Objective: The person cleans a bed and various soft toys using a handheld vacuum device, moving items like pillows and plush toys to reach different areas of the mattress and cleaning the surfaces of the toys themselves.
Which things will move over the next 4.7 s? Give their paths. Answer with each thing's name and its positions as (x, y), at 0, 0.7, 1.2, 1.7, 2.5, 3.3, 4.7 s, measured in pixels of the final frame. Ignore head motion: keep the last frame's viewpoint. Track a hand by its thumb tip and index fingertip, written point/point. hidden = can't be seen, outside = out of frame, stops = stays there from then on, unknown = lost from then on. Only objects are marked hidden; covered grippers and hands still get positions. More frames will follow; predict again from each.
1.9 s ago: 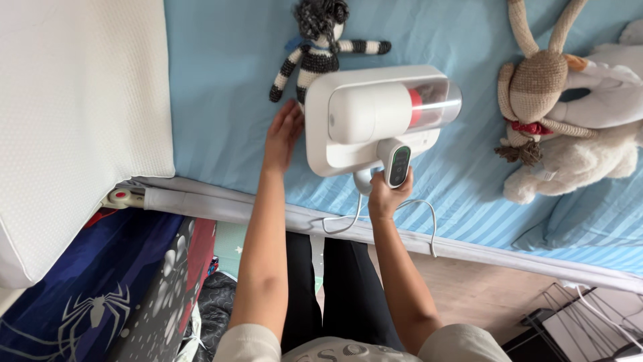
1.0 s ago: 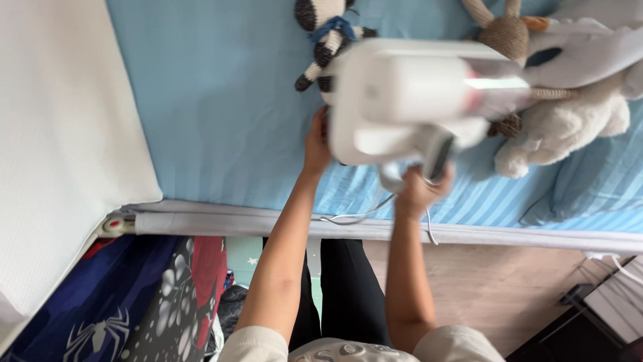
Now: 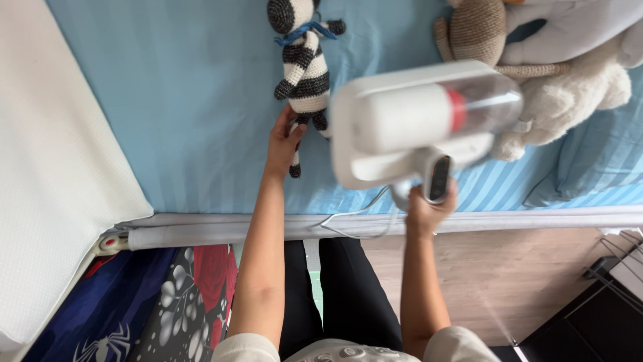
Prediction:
white handheld mattress vacuum: (420, 123) (349, 38) (400, 132) (355, 109) (199, 5) (354, 116) outside
black and white striped crochet toy: (305, 72) (315, 117) (270, 60) (585, 82) outside stops
white and grey foam pillow: (55, 166) (55, 166) (55, 166) (55, 166) (35, 175) (124, 126) (325, 42)
left hand: (305, 125)/(294, 102) (303, 107)/(291, 90) (264, 88)/(280, 83) (507, 105)/(511, 73) (59, 221)/outside (132, 244)/(129, 245) (308, 181)/(290, 162)
right hand: (417, 186)/(428, 177) (375, 85)/(387, 65) (403, 183)/(414, 176) (364, 162)/(375, 157) (222, 23)/(229, 13) (372, 151)/(380, 138) outside

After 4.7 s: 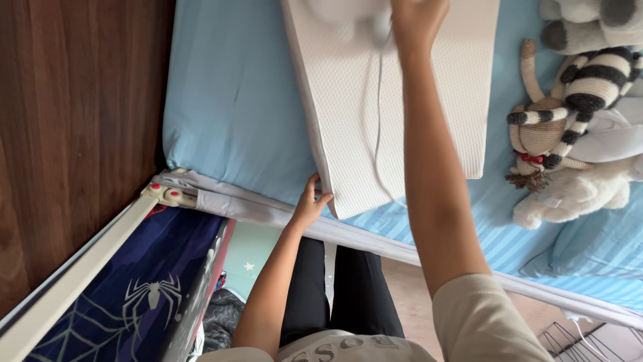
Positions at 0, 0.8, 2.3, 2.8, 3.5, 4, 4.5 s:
white handheld mattress vacuum: (347, 12) (457, 112) (374, 43) (416, 162) outside (356, 100) outside
white and grey foam pillow: (392, 85) (380, 82) (380, 108) (366, 75) (360, 75) (360, 46) (379, 74)
left hand: (333, 194)/(321, 172) (346, 68)/(348, 58) (322, 169)/(325, 158) (338, 150)/(335, 125) (348, 152)/(341, 126) (327, 183)/(294, 165) (315, 181)/(297, 165)
right hand: (399, 10)/outside (444, 158)/(458, 150) (389, 44)/(406, 31) (412, 201)/(421, 197) (426, 6)/outside (359, 144)/(368, 139) (337, 23)/(353, 7)

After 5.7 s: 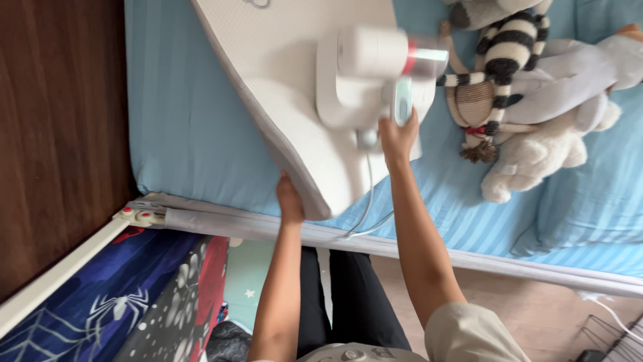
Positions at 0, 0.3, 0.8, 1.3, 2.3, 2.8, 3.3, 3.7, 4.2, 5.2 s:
white handheld mattress vacuum: (380, 75) (406, 157) (484, 202) (500, 231) (391, 47) (352, 186) (299, 54) (316, 131) (380, 168) (561, 290)
white and grey foam pillow: (306, 75) (289, 107) (369, 104) (349, 115) (338, 106) (340, 102) (359, 115) (356, 111) (332, 109) (508, 159)
left hand: (282, 173)/(293, 167) (225, 162)/(241, 170) (411, 173)/(393, 187) (331, 205)/(344, 186) (305, 212)/(302, 184) (277, 201)/(269, 188) (275, 196)/(275, 191) (254, 195)/(269, 188) (279, 174)/(267, 171) (546, 257)/(533, 244)
right hand: (386, 118)/(399, 102) (418, 195)/(424, 180) (468, 244)/(479, 237) (483, 275)/(493, 273) (394, 58)/(418, 48) (347, 226)/(359, 224) (288, 61)/(309, 49) (325, 176)/(336, 170) (380, 213)/(393, 215) (530, 321)/(545, 324)

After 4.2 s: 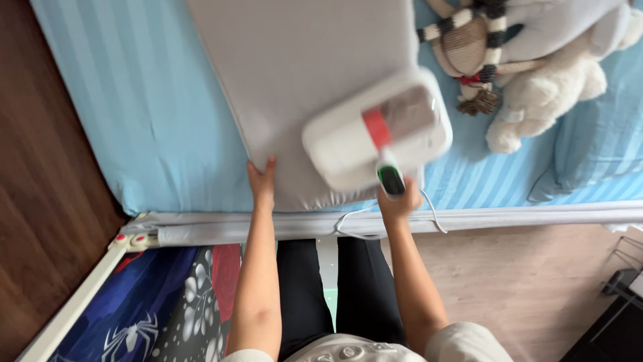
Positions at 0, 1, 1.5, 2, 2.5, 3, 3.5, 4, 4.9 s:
white handheld mattress vacuum: (377, 131) (594, 225) outside (445, 155) (246, 71) (129, 36) (263, 136) (134, 124) outside
white and grey foam pillow: (311, 75) (528, 94) (535, 106) (524, 59) stops
left hand: (272, 158)/(260, 156) (574, 197)/(557, 184) (531, 168)/(534, 151) (298, 165)/(296, 151) (233, 176)/(225, 165) (207, 184)/(199, 175) (161, 204)/(154, 198) (130, 202)/(117, 196) unknown
right hand: (385, 179)/(399, 178) (561, 263)/(578, 263) outside (453, 205)/(470, 196) (276, 116)/(285, 100) (154, 63)/(152, 35) (295, 163)/(297, 153) (183, 141)/(182, 135) outside

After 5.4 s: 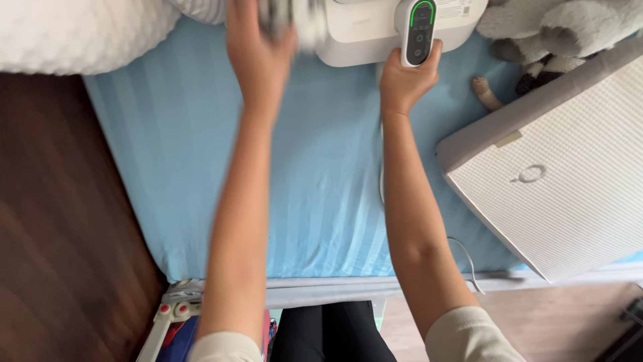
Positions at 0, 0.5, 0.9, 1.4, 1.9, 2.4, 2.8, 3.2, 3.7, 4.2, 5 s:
white handheld mattress vacuum: (400, 25) (387, 85) (314, 207) (238, 163) (308, 219) (245, 186) (314, 225) (397, 246) (300, 175) (333, 165) (356, 178)
white tiger plush toy: hidden (265, 171) (246, 162) (260, 194) (242, 164) (261, 202) (222, 204) (280, 212) (278, 212) (285, 212) (284, 204)
right hand: (403, 49)/(416, 49) (389, 134)/(401, 123) (348, 249)/(355, 227) (257, 170)/(267, 153) (333, 257)/(339, 244) (267, 198)/(278, 182) (341, 259)/(348, 245) (408, 294)/(415, 285) (320, 209)/(331, 199) (344, 209)/(359, 193) (386, 226)/(392, 203)

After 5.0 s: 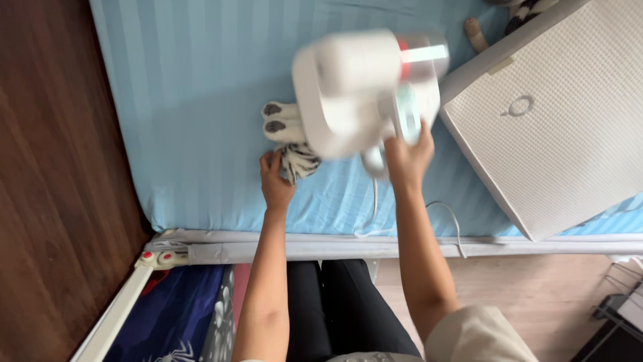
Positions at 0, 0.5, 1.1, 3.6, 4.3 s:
white handheld mattress vacuum: (368, 90) (332, 92) (384, 165) (368, 51) (312, 123)
white tiger plush toy: (293, 136) (302, 163) (321, 124) (534, 44) (534, 44)
pastel striped bolster pillow: hidden hidden hidden outside (248, 53)
left hand: (294, 168)/(281, 148) (292, 168)/(281, 150) (295, 170)/(287, 151) outside (287, 163)/(283, 155)
right hand: (394, 136)/(401, 117) (349, 134)/(360, 123) (394, 209)/(400, 206) (366, 104)/(375, 97) (330, 173)/(336, 169)

